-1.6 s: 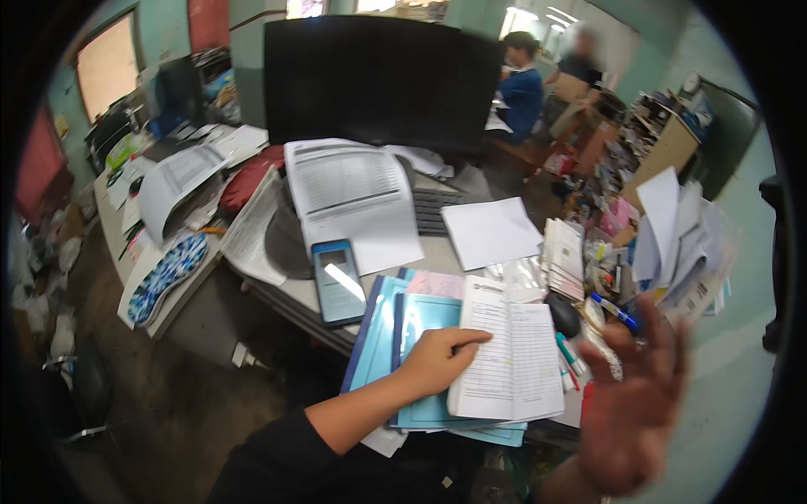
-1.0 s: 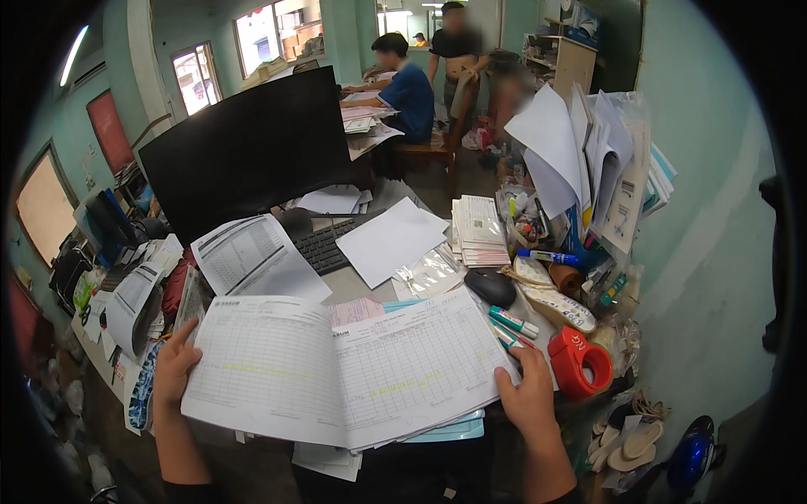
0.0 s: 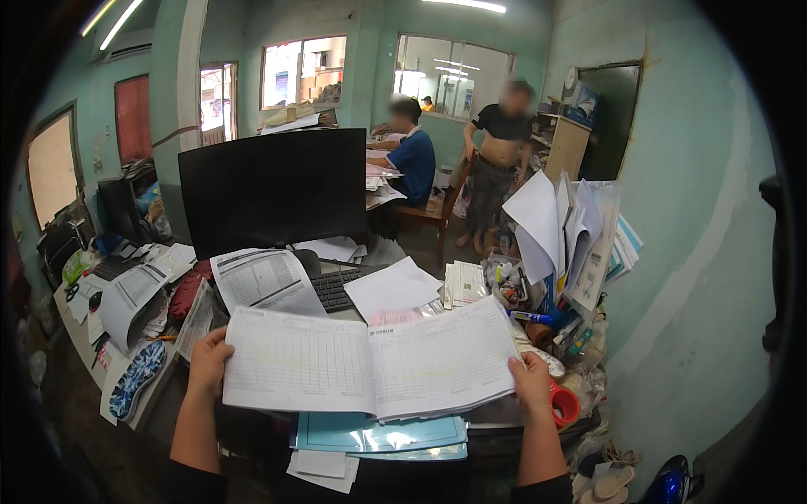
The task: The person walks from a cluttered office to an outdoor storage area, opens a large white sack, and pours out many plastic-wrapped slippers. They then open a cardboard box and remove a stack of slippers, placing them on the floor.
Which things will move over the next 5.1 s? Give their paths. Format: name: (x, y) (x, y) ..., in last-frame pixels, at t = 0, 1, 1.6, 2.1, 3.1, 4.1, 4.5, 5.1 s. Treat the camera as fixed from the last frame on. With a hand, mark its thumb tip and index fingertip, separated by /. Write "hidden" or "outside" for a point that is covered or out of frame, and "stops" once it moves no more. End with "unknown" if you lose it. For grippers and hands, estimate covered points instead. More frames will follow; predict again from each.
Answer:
white paper logbook: (372, 365) (379, 362) (384, 374) (372, 368) (361, 345) hidden hidden hidden
left hand: (231, 348)/(237, 329) (345, 389)/(344, 382) (305, 397)/(297, 386) (281, 399)/(255, 370) outside unknown
right hand: (512, 358)/(511, 359) (398, 430)/(394, 366) (391, 432)/(385, 382) (372, 427)/(372, 373) (322, 371)/(318, 320) (146, 484)/(147, 480) (94, 434)/(97, 434) (50, 321)/(54, 322)

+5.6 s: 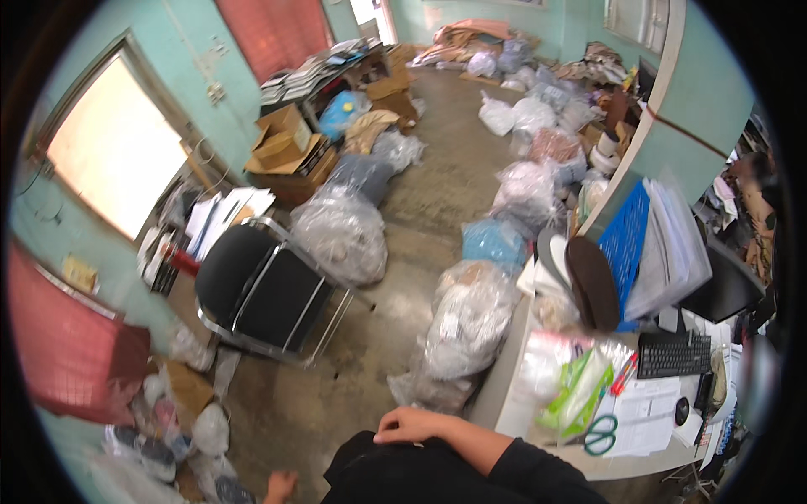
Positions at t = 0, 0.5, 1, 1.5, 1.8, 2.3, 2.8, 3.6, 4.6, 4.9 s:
metal door with glass panel: (366, 18) (366, 18) (366, 18) (366, 18) (366, 18) (366, 18) (366, 18) (352, 15) (347, 22) (347, 28)
left hand: (296, 470)/(290, 471) (331, 208)/(328, 212) (375, 162)/(366, 169) (396, 97)/(393, 100) (424, 53)/(423, 56) (408, 70)/(405, 74) (390, 19)/(387, 20) (374, 13)/(373, 14) (366, 30)/(363, 32) (367, 37)/(366, 39)
right hand: (382, 440)/(385, 438) (385, 251)/(393, 253) (461, 112)/(463, 118) (487, 109)/(491, 115) (482, 88)/(484, 91) (472, 42)/(472, 44) (440, 42)/(442, 43) (396, 30)/(397, 32) (371, 36)/(372, 37) (370, 39)/(371, 40)

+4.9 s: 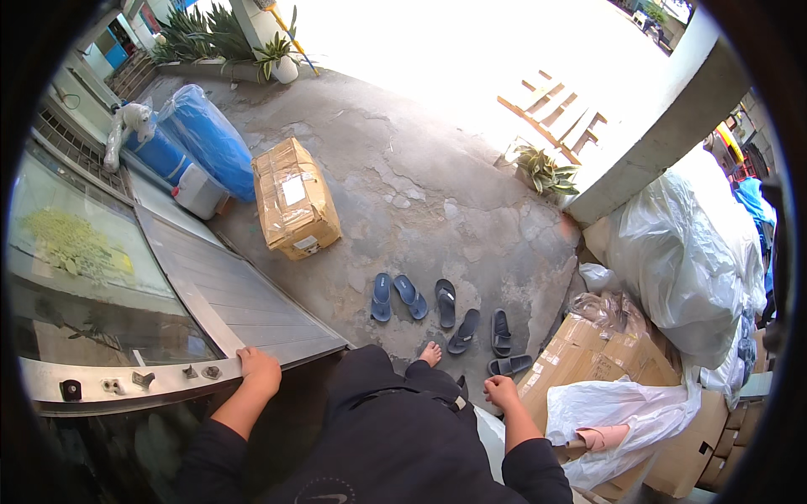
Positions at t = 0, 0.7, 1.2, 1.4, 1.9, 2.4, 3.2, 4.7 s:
metal door with glass panel: (158, 290) (166, 290) (172, 298) (176, 295) (176, 302) (172, 295) (187, 315) hidden
left hand: (271, 373)/(264, 363) (276, 361)/(275, 362) (275, 368)/(272, 369) (272, 371)/(270, 372) (277, 373)/(274, 374) (292, 365)/(286, 364) (340, 367)/(328, 372) (457, 10)/(456, 11)
right hand: (485, 382)/(484, 386) (536, 389)/(532, 393) (535, 370)/(532, 374) (523, 372)/(521, 376) (505, 343)/(504, 348) (453, 271)/(453, 274) (367, 224)/(372, 225) (517, 109)/(518, 116)

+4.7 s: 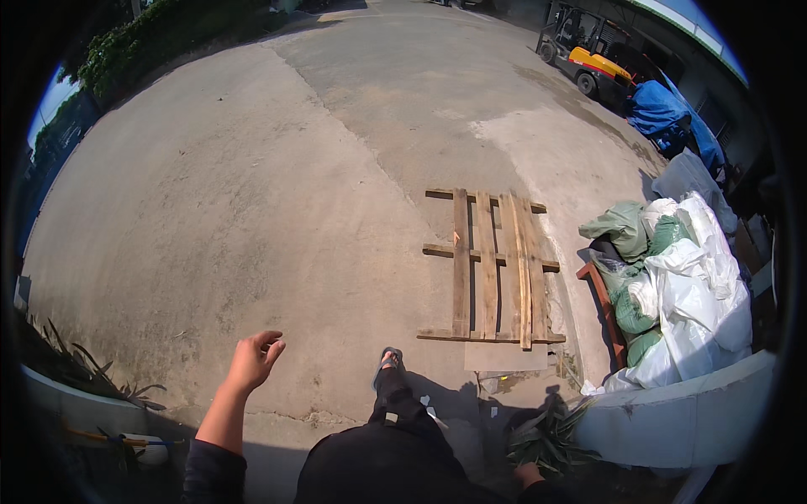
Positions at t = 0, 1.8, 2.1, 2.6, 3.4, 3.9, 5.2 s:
left hand: (277, 354)/(274, 346) (544, 83)/(543, 85) (545, 99)/(542, 100) (602, 98)/(601, 99) (638, 127)/(635, 127) (659, 142)/(657, 142) (697, 174)/(695, 173)
right hand: (511, 465)/(516, 468) (536, 152)/(535, 156) (585, 121)/(585, 125) (611, 140)/(611, 141) (663, 141)/(663, 143) (681, 145)/(681, 146) (719, 195)/(719, 196)

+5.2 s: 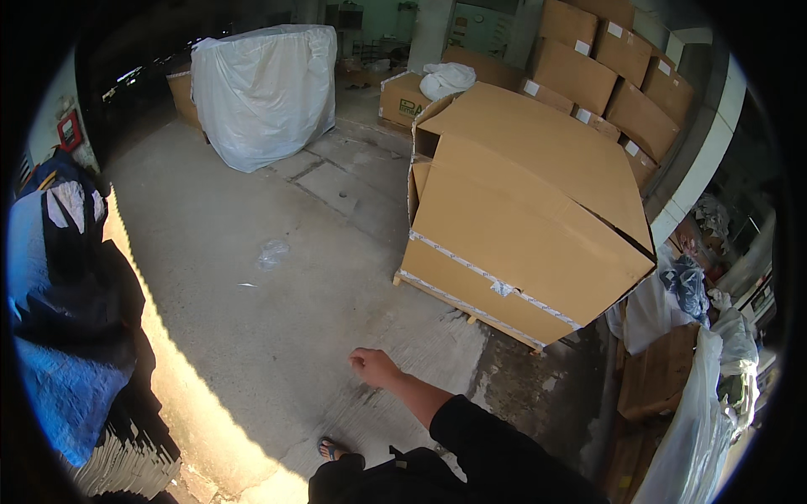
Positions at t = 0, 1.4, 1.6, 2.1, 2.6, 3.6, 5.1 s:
left hand: outside (149, 167)/(148, 172) (139, 195)/(138, 200) (135, 158)/(134, 162) (187, 119)/(189, 120) (255, 183)/(264, 188) (522, 327)/(515, 324)
right hand: (358, 366)/(357, 364) (225, 187)/(227, 189) (191, 144)/(192, 146) (171, 153)/(172, 156) (173, 179)/(173, 184) (172, 254)/(172, 258) (659, 372)/(667, 376)

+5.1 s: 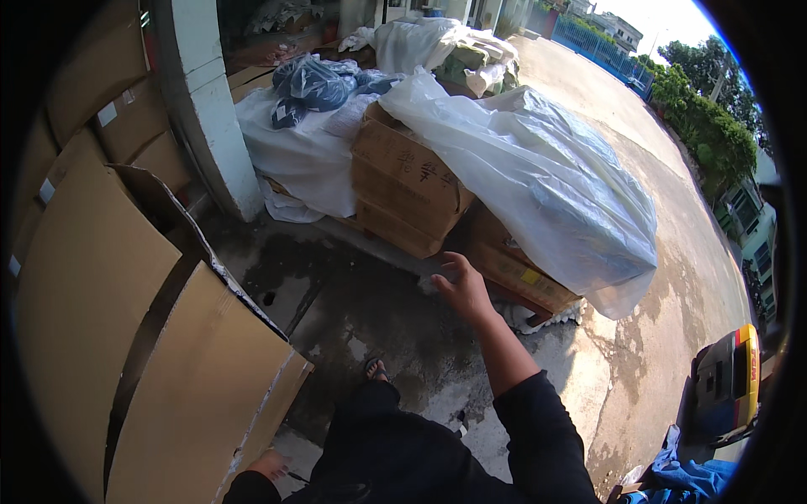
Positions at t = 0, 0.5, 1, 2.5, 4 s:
large white plastic sheet: (549, 183) (515, 151) (539, 192) (514, 154) (492, 175)
cardboard box of slipper soles: (406, 183) (406, 183) (406, 183) (408, 167) (390, 141)
left hand: (289, 455)/(285, 461) (402, 176)/(400, 172) (409, 96)/(405, 92) (431, 142)/(422, 139) (407, 168)/(405, 173)
right hand: (437, 285)/(450, 258) (430, 130)/(436, 109) (605, 100)/(611, 103) (473, 127)/(468, 131) (500, 154)/(490, 159)

